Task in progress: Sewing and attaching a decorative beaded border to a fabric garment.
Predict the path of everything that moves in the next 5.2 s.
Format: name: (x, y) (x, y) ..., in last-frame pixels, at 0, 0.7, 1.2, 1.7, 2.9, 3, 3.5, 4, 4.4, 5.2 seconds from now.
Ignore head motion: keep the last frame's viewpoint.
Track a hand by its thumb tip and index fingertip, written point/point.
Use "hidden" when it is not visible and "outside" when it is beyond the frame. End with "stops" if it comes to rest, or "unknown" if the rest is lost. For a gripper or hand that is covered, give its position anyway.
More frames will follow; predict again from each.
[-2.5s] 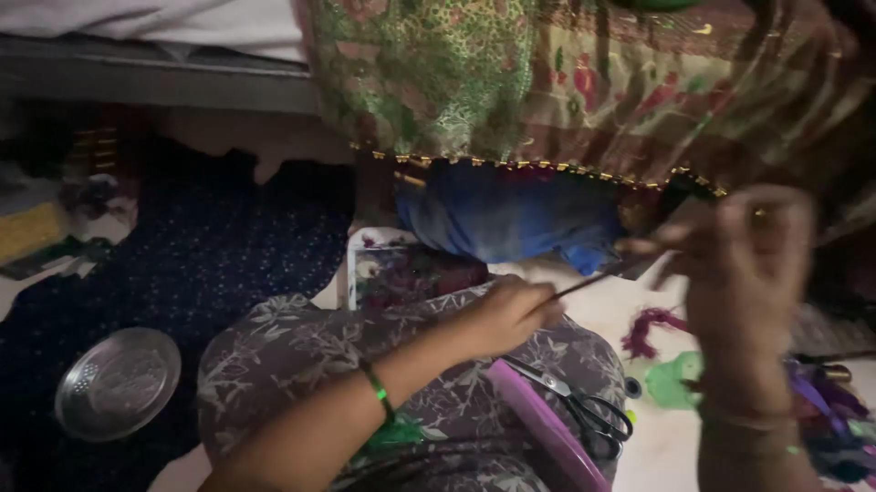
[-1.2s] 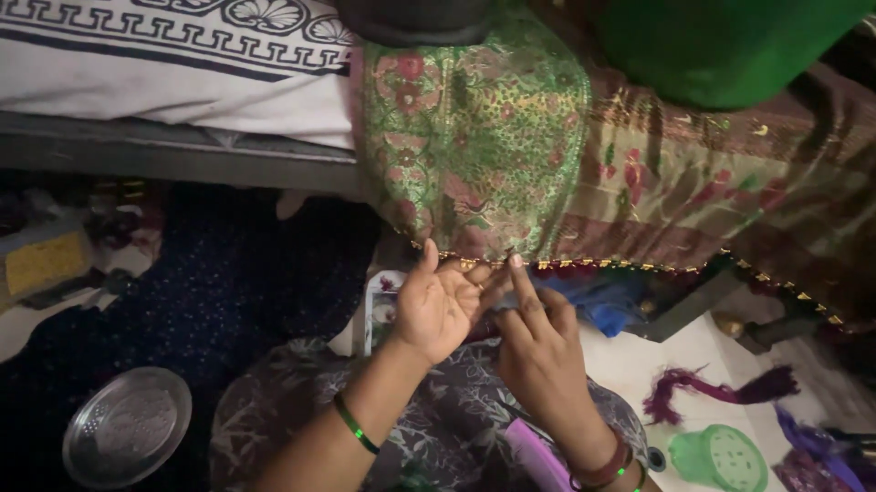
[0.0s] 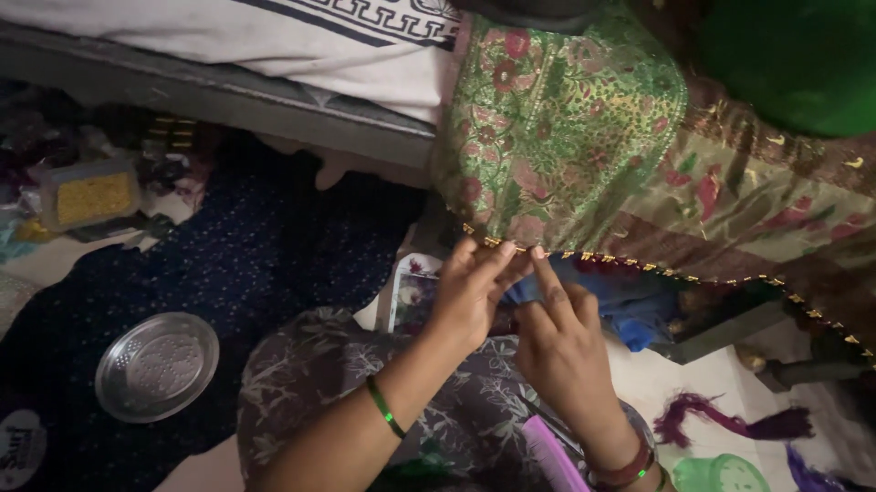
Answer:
maroon tassel thread bundle: (504, 320) (497, 318) (499, 304) (498, 295) (531, 305) (527, 315) (641, 179) (569, 347) (487, 326) (526, 298)
green and brown saree with beaded edge: (623, 164) (623, 153) (642, 164) (643, 155) (658, 152) (657, 155) (647, 158) (660, 166) (650, 163) (642, 222)
left hand: (506, 246)/(508, 236) (505, 253)/(503, 243) (507, 258)/(504, 240) (509, 255)/(508, 246) (528, 250)/(544, 255) (527, 245)/(547, 246) (519, 241)/(535, 246) (513, 275)/(512, 269) (497, 277)/(512, 281) (532, 252)/(511, 262)
right hand: (532, 322)/(529, 313) (518, 286)/(522, 282) (522, 276)/(518, 262) (516, 268)/(520, 261) (585, 251)/(590, 239) (603, 229)/(611, 215) outside/(849, 66) unknown

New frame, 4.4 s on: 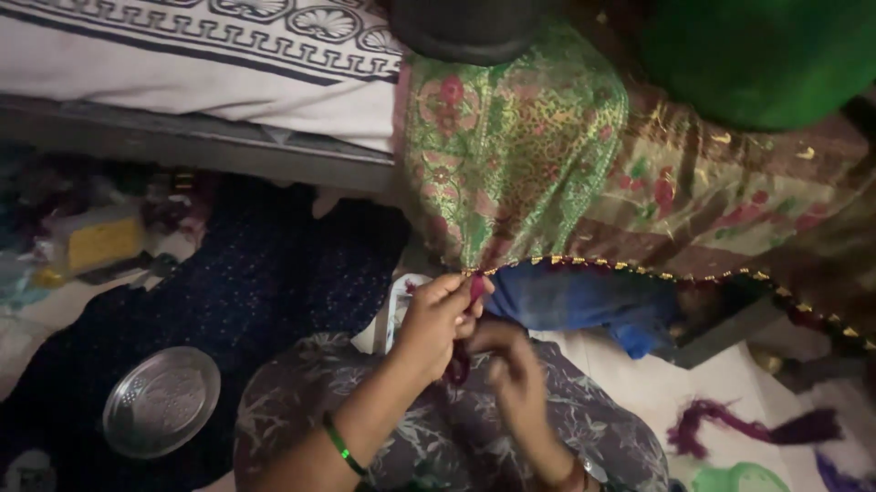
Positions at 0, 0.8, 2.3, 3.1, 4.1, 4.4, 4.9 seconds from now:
pink comb: (534, 450) (534, 450) (583, 324) (561, 328) (497, 474) stops
maroon tassel thread bundle: (465, 335) (495, 305) (475, 309) (470, 332) (479, 326) (481, 307) (477, 329)
green and brown saree with beaded edge: (595, 164) (592, 217) (592, 169) (597, 169) (609, 162) (589, 151) (591, 173)
left hand: (472, 287)/(486, 289) (496, 260)/(479, 271) (488, 266)/(491, 277) (488, 266)/(493, 279) (484, 297)/(480, 284) (485, 280)/(491, 284) (488, 282)/(483, 285)
right hand: (485, 359)/(479, 337) (528, 329)/(531, 321) (508, 330)/(486, 320) (512, 334)/(487, 310) (510, 275)/(490, 293) (499, 290)/(494, 274) (495, 300)/(489, 308)

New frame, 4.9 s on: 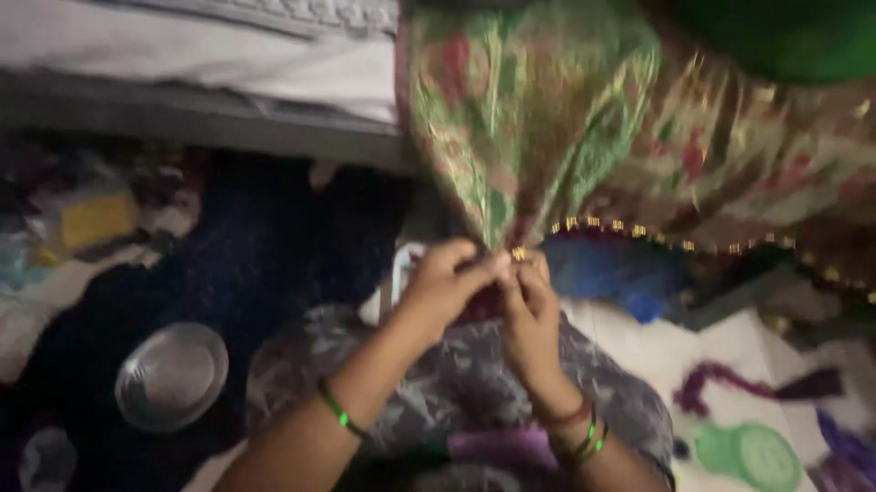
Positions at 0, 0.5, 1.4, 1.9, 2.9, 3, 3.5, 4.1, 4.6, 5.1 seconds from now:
pink comb: (504, 448) (523, 431) (673, 290) (639, 314) (487, 418) stops
maroon tassel thread bundle: (483, 301) (476, 287) (483, 279) (509, 283) (487, 259) (484, 274) (484, 288) (477, 280) (507, 283) (515, 287)
green and brown saree with beaded edge: (609, 137) (618, 146) (634, 121) (627, 116) (614, 115) (615, 111) (615, 118) (625, 118) stops
left hand: (496, 253)/(490, 256) (504, 222)/(508, 231) (500, 229)/(501, 241) (507, 233)/(517, 236) (493, 261)/(498, 267) (488, 267)/(494, 271) (489, 253)/(490, 261) (493, 249)/(488, 255) (496, 243)/(489, 249) (508, 248)/(517, 254)
right hand: (503, 272)/(496, 280) (546, 443)/(540, 422) (627, 271)/(638, 268) (631, 311)/(625, 298) (522, 353)/(514, 330) (517, 282)/(509, 269) (501, 263)/(481, 279) (738, 220)/(738, 215) (696, 220)/(703, 209) (512, 333)/(517, 322)

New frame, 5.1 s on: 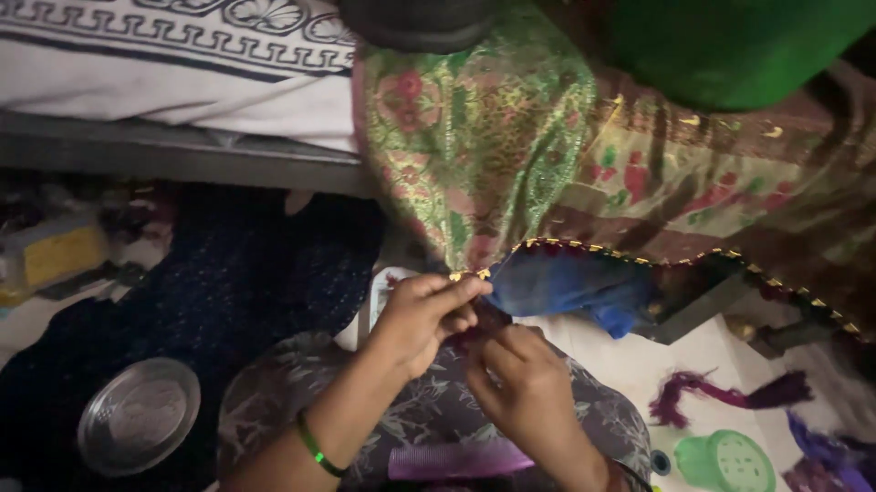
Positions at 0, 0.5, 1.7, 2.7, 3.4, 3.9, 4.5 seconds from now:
maroon tassel thread bundle: (479, 323) (457, 324) (468, 322) (468, 308) (468, 312) (460, 322) (433, 344)
green and brown saree with beaded edge: (568, 157) (553, 164) (548, 161) (548, 162) (550, 163) (555, 163) (559, 168)
thin gold thread: (463, 312) (442, 310) (437, 316) (435, 305) (441, 313) (450, 326) (458, 299)
left hand: (470, 285)/(479, 290) (449, 277)/(464, 281) (450, 275)/(465, 283) (457, 277)/(471, 285) (456, 279)/(472, 286) (457, 280)/(471, 288) (455, 295)/(454, 307)
right hand: (477, 368)/(480, 358) (746, 406)/(746, 403) (505, 323)/(503, 320) (545, 450)/(544, 428) (487, 364)/(490, 362) (462, 364)/(477, 322) (492, 320)/(479, 306)

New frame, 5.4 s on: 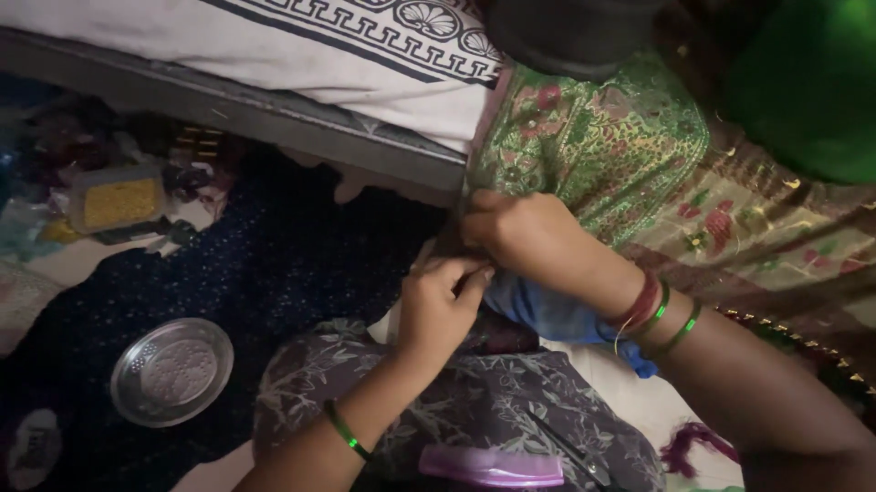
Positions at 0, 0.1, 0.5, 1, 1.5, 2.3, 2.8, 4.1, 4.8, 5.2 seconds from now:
maroon tassel thread bundle: (482, 328) (485, 328) (498, 329) (516, 320) (516, 319) (536, 320) (508, 329) (529, 320) (520, 315) (530, 316)
green and brown saree with beaded edge: (664, 198) (668, 195) (656, 188) (672, 187) (668, 183) (693, 190) (659, 177) stops
thin gold thread: (458, 260) (440, 268) (500, 283) (456, 268) (512, 279) (454, 269) (516, 278) (511, 284) (511, 279) (511, 276)
left hand: (486, 271)/(483, 267) (488, 277)/(488, 271) (497, 290)/(499, 285) (502, 283)/(496, 280) (504, 285)/(505, 278) (507, 283)/(507, 279) (506, 290)/(506, 281) (515, 303)/(509, 296) (506, 296)/(502, 291) (504, 289)/(500, 277)
right hand: (480, 246)/(482, 240) (487, 247)/(492, 242) (519, 291)/(520, 271) (513, 277)/(501, 259) (534, 291)/(534, 274) (513, 264)/(496, 240) (532, 285)/(533, 280) (523, 287)/(525, 284) (535, 298)/(527, 274) (527, 293)/(523, 271)

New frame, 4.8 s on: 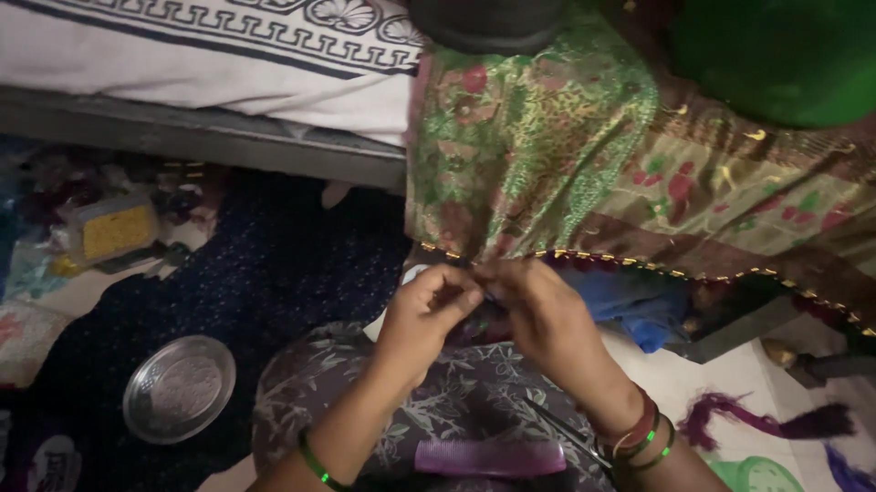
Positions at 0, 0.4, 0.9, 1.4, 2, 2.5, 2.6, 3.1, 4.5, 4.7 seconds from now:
maroon tassel thread bundle: (479, 320) (488, 320) (487, 306) (487, 306) (487, 306) (477, 320) (476, 321) (462, 333) (479, 302) (483, 300)
left hand: (479, 297)/(475, 292) (474, 290)/(469, 279) (471, 303)/(469, 297) (475, 293)/(481, 275) (466, 277)/(461, 276) (472, 281)/(471, 281) (482, 284)/(482, 280) (480, 289)/(480, 285) (468, 283)/(463, 281) (485, 295)/(486, 291)
right hand: (503, 297)/(488, 275) (495, 293)/(487, 272) (502, 265)/(508, 257) (501, 299)/(497, 294) (518, 304)/(489, 279) (508, 316)/(499, 297) (511, 319)/(500, 303) (493, 291)/(490, 267) (504, 304)/(508, 303) (496, 333)/(500, 322)

